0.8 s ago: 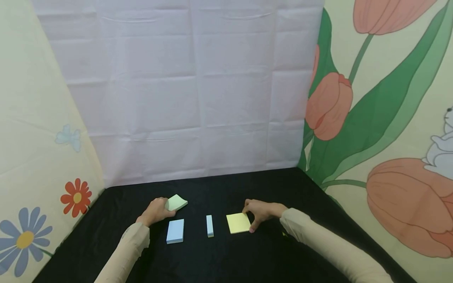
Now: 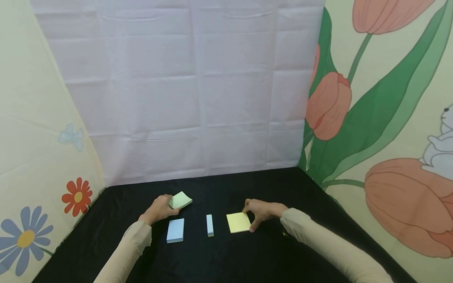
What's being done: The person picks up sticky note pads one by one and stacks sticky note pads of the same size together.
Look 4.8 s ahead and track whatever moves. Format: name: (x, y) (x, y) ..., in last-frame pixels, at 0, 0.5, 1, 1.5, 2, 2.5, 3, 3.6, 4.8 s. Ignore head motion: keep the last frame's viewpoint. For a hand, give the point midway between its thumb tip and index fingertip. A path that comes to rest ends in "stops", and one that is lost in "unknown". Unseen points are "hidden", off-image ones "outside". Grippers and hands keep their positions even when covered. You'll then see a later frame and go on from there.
light green square sticky note pad: (180, 200) (182, 200) (186, 200) (190, 200) (194, 200) (199, 202) (203, 203) (208, 204) (221, 209)
left hand: (185, 205) (187, 204) (191, 203) (196, 203) (199, 203) (204, 204) (209, 206) (214, 207) (227, 211)

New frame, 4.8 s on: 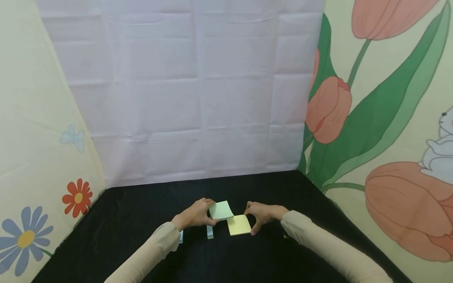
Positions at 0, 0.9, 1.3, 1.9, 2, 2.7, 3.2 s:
light green square sticky note pad: (221, 211) (227, 213) (231, 213) (235, 215) (236, 215) (238, 219) (239, 221)
left hand: (227, 213) (233, 216) (238, 217) (241, 218) (241, 219) (244, 222) (245, 225)

